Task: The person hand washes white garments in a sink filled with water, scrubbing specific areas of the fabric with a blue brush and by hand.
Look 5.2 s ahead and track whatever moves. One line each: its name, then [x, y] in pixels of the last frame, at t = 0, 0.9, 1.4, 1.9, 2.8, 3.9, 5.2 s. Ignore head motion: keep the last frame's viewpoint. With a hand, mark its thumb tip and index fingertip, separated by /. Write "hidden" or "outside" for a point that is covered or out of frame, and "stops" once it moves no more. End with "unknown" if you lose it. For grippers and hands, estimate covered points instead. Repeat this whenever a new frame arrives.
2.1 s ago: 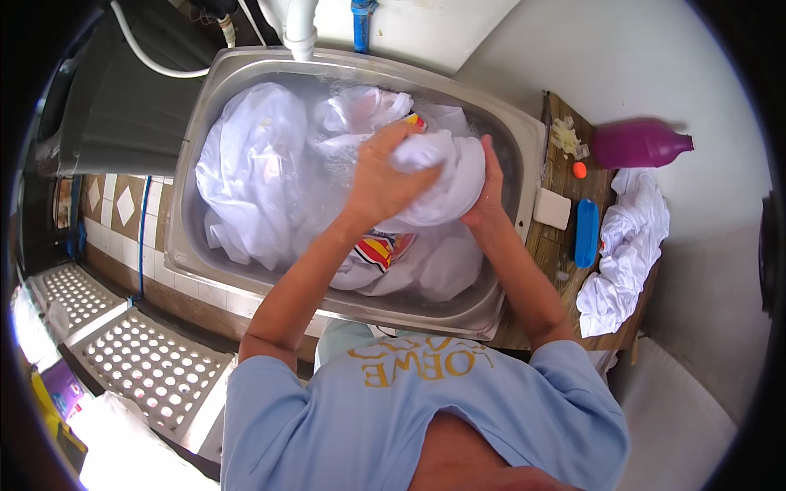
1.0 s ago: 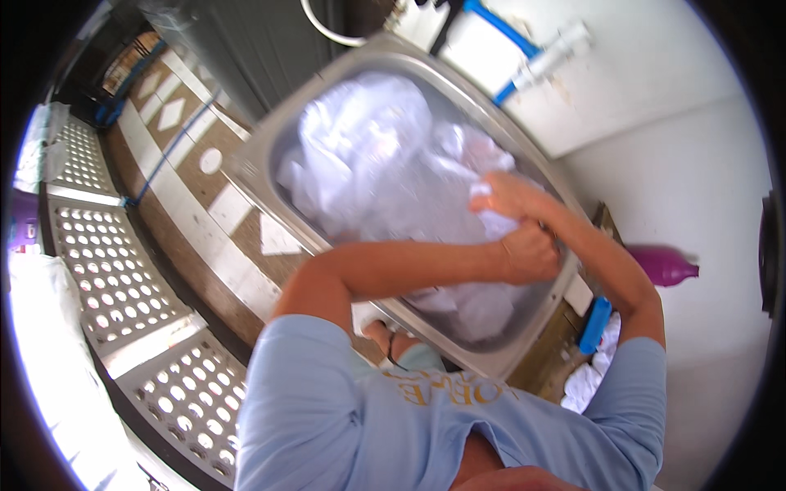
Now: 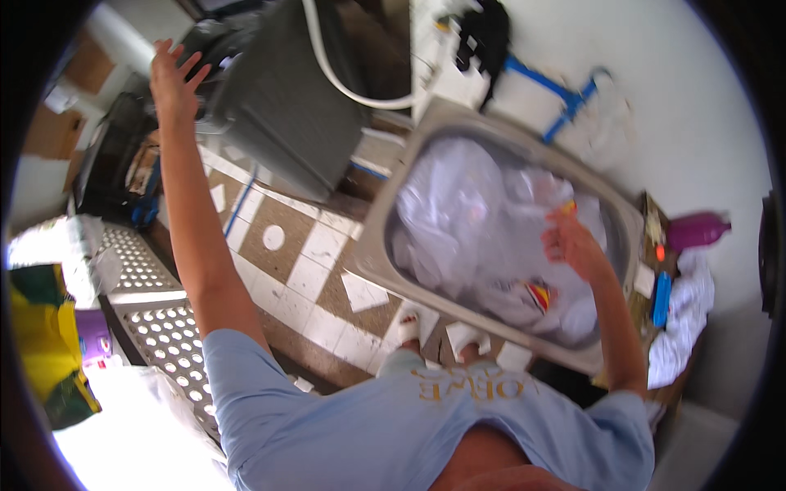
large white shirt: [448, 206] [445, 213] [451, 215] [515, 214] [536, 245] [535, 246] [566, 243]
left hand: [160, 45]/[172, 43] [435, 188]/[429, 174] [443, 154]/[437, 154] [526, 157]/[528, 162] [576, 209]/[575, 223] [564, 212]/[565, 222] [603, 227]/[603, 228]
right hand: [563, 223]/[548, 220] [474, 167]/[484, 160] [484, 165]/[483, 159] [569, 193]/[577, 171] [594, 238]/[601, 229] [662, 225]/[662, 222] [601, 252]/[581, 236]

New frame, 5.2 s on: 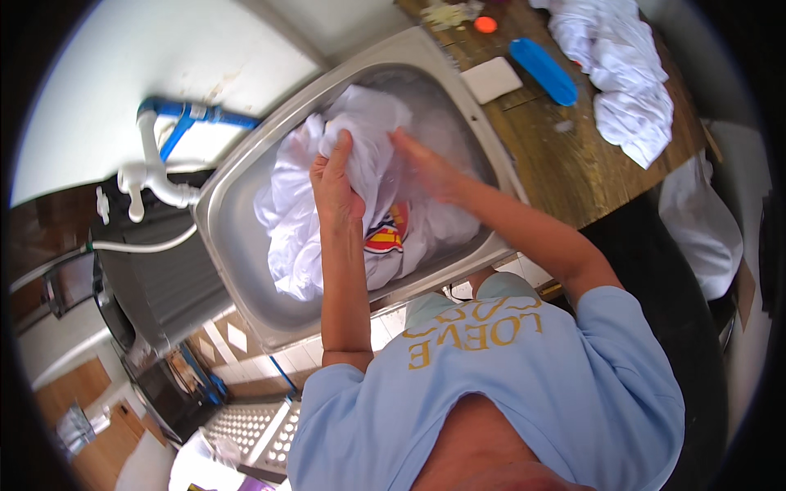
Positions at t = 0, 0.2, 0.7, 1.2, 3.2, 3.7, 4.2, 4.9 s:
large white shirt: [329, 196] [337, 179] [366, 161] [343, 191] hidden [419, 154] [481, 158] [477, 164]
left hand: [347, 129]/[355, 123] [409, 84]/[410, 89] [464, 98]/[474, 85] [462, 105]/[460, 105] unknown
right hand: [397, 130]/[372, 138] [399, 125]/[368, 130] [422, 128]/[394, 127] [423, 124]/[396, 123] unknown

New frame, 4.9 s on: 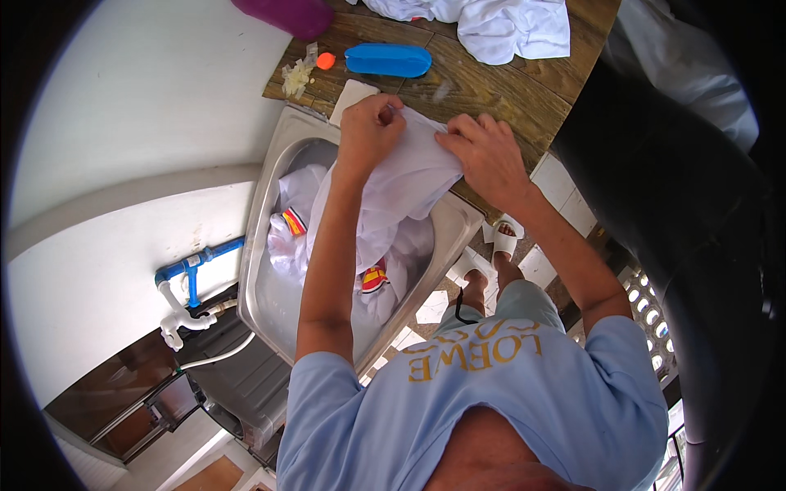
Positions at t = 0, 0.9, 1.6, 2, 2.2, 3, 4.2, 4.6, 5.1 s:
large white shirt: [391, 184] [392, 189] [383, 193] [386, 192] [385, 191] [371, 206] [374, 210] [392, 178] [387, 190]
left hand: [402, 119]/[398, 107] [423, 116]/[416, 111] [419, 110]/[416, 105] [410, 105]/[413, 97] [397, 104]/[398, 95] [363, 164]/[364, 152] [319, 157]/[318, 159] [398, 80]/[396, 73] [425, 122]/[421, 113]
right hand: [461, 150]/[443, 138] [463, 151]/[451, 138] [443, 132]/[449, 130] [445, 133]/[442, 122] [446, 129]/[453, 118] [435, 160]/[445, 152] [466, 154]/[459, 139] [481, 129]/[462, 113] [462, 133]/[452, 123]

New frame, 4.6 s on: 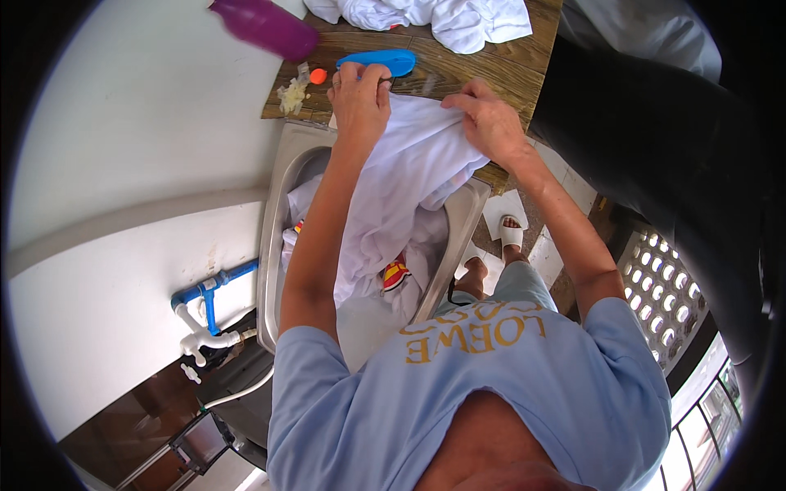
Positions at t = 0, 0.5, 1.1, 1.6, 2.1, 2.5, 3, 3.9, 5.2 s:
large white shirt: [395, 172] [392, 186] [385, 188] stops
left hand: [385, 82]/[383, 76] [415, 117]/[410, 110] [416, 114]/[408, 108] [413, 112]/[405, 105] [413, 113]/[406, 105] [412, 111]/[405, 104] [411, 113]/[404, 105] stops
right hand: [468, 112]/[448, 101] [451, 120]/[441, 112] [453, 123]/[438, 122] stops

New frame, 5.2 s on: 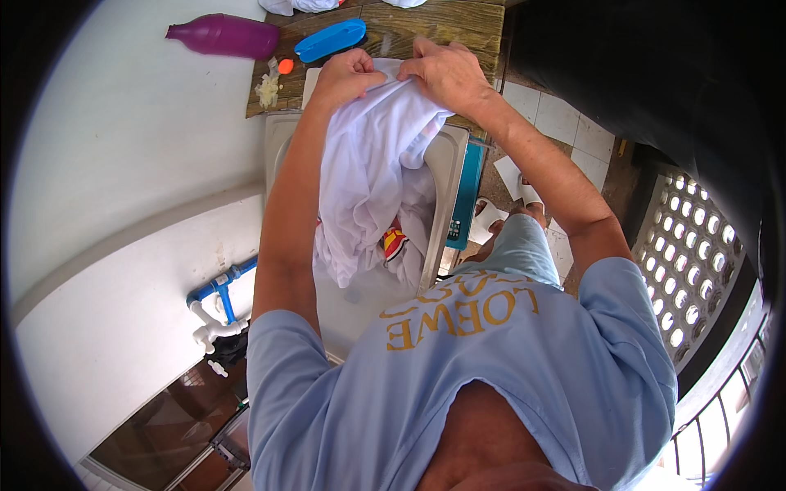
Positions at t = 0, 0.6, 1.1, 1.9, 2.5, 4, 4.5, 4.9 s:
large white shirt: [368, 153] [383, 148] [383, 150] [369, 164] [375, 158] [367, 159] [362, 173] [367, 173]
blue scrub brush: [330, 39] [330, 39] [330, 39] [330, 39] [330, 39] [322, 38] [365, 80] [370, 83]
left hand: [376, 77]/[370, 72] [387, 84]/[381, 75] [387, 88]/[381, 78] [381, 92]/[378, 82] [383, 89]/[385, 74] [406, 77]/[376, 78] [409, 85]/[356, 92] [417, 81]/[345, 90]
right hand: [420, 77]/[407, 78] [414, 68]/[403, 71] [399, 66]/[386, 67] [390, 62]/[383, 60] [390, 59]/[378, 59] [342, 41]/[320, 18] [387, 80]/[350, 62] [390, 86]/[365, 67]

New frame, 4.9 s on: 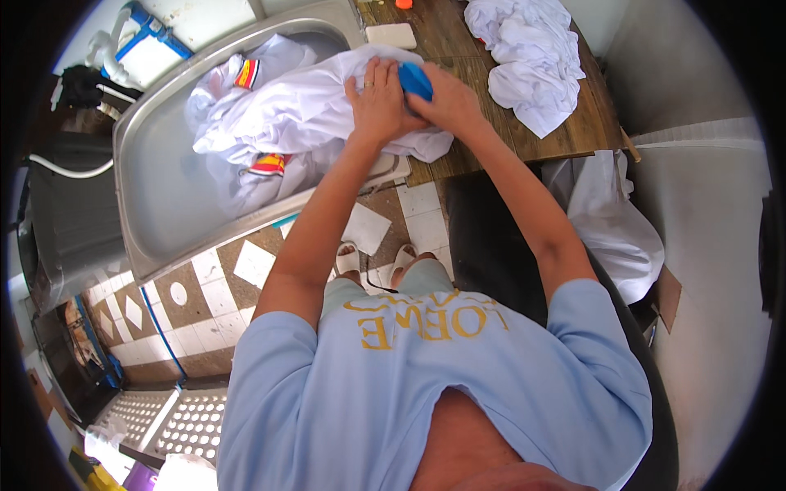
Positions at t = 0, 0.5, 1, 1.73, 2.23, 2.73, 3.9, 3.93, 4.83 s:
blue scrub brush: [415, 82] [410, 68] [422, 102] [447, 91] [420, 56] [426, 91] [422, 98] [425, 91] [427, 50]
right hand: [414, 98]/[423, 72] [406, 88]/[418, 64] [416, 112]/[424, 86] [436, 95]/[442, 72] [413, 69]/[427, 50] [420, 105]/[427, 82] [422, 95]/[424, 70] [424, 97]/[425, 72] [423, 65]/[429, 44]

